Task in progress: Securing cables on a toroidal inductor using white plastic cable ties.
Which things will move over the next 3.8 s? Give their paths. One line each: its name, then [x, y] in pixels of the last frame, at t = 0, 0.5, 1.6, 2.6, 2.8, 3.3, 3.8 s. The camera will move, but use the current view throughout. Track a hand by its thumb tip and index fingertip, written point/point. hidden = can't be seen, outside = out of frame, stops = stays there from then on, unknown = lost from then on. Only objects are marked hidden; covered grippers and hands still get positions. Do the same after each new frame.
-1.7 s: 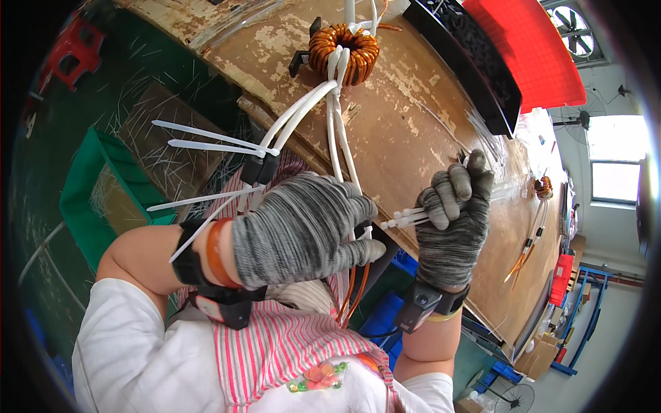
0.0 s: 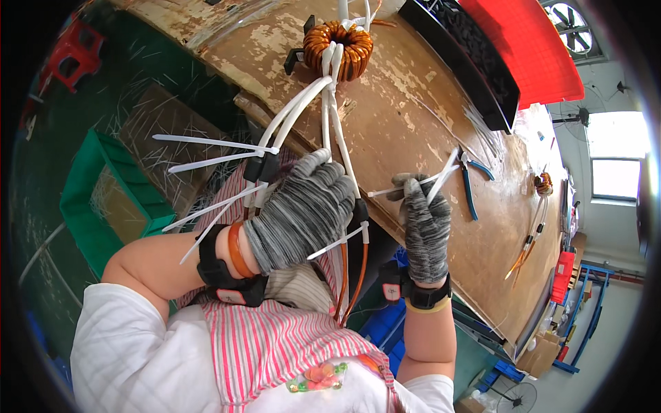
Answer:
bunch of white cable ties: [442, 178] [417, 160] [412, 159] [425, 171] [421, 167] [437, 169] [406, 160]
white cable tie: [403, 187] [398, 164] [406, 166] [408, 182] [391, 182] [397, 171] [353, 193]
left hand: [343, 214]/[349, 192] [350, 224]/[348, 185] [342, 214]/[348, 192] [338, 211]/[334, 193] stops
right hand: [407, 185]/[397, 185] [386, 177]/[371, 179] [386, 173]/[377, 177] [389, 184]/[373, 190] [386, 182]/[370, 186] [391, 186]/[385, 170] [373, 192]/[371, 187]

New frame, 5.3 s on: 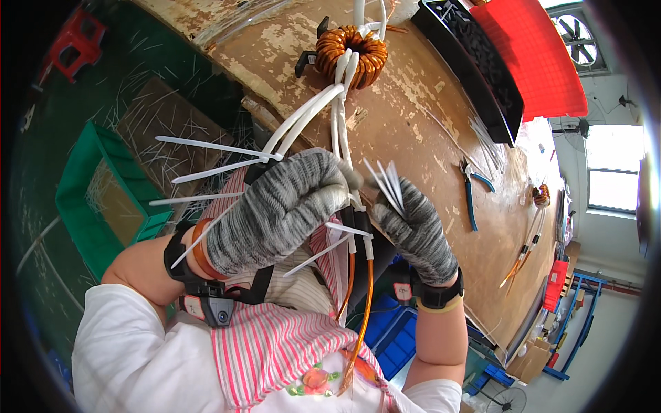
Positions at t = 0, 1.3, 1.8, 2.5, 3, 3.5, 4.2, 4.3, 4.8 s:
copper toroidal inductor with white cables: [351, 58] [354, 59] [361, 57] [405, 3] outside outside stops
bunch of white cable ties: [388, 188] [395, 192] [373, 205] [431, 187] [470, 133] [484, 137] [489, 144] stops
white cable tie: [359, 193] [363, 211] [365, 138] [363, 46] stops
left hand: [336, 198]/[345, 191] [355, 193]/[364, 202] [359, 242]/[362, 243] [323, 134]/[329, 138] [313, 61]/[307, 34] [377, 121]/[384, 136] [384, 131]/[390, 135] stops
right hand: [372, 209]/[370, 189] [361, 222]/[369, 200] [357, 215]/[367, 210] [404, 211]/[375, 203] [456, 147]/[446, 149] [483, 149]/[497, 142] [500, 168]/[498, 170] [492, 158]/[494, 154] [493, 169]/[507, 151]

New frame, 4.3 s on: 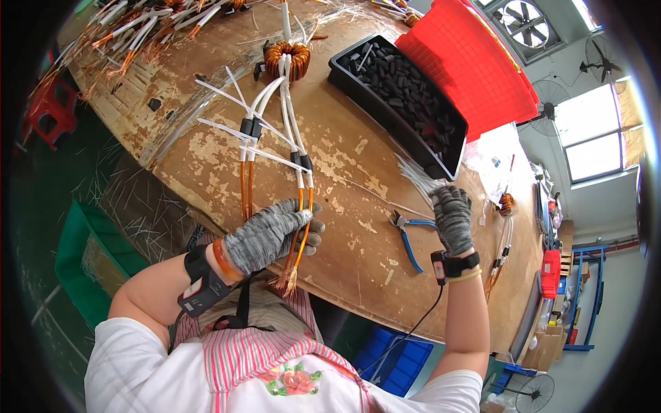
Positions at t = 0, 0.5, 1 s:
right hand: [434, 197]/[436, 192] [436, 208]/[449, 186] [409, 262]/[418, 230]

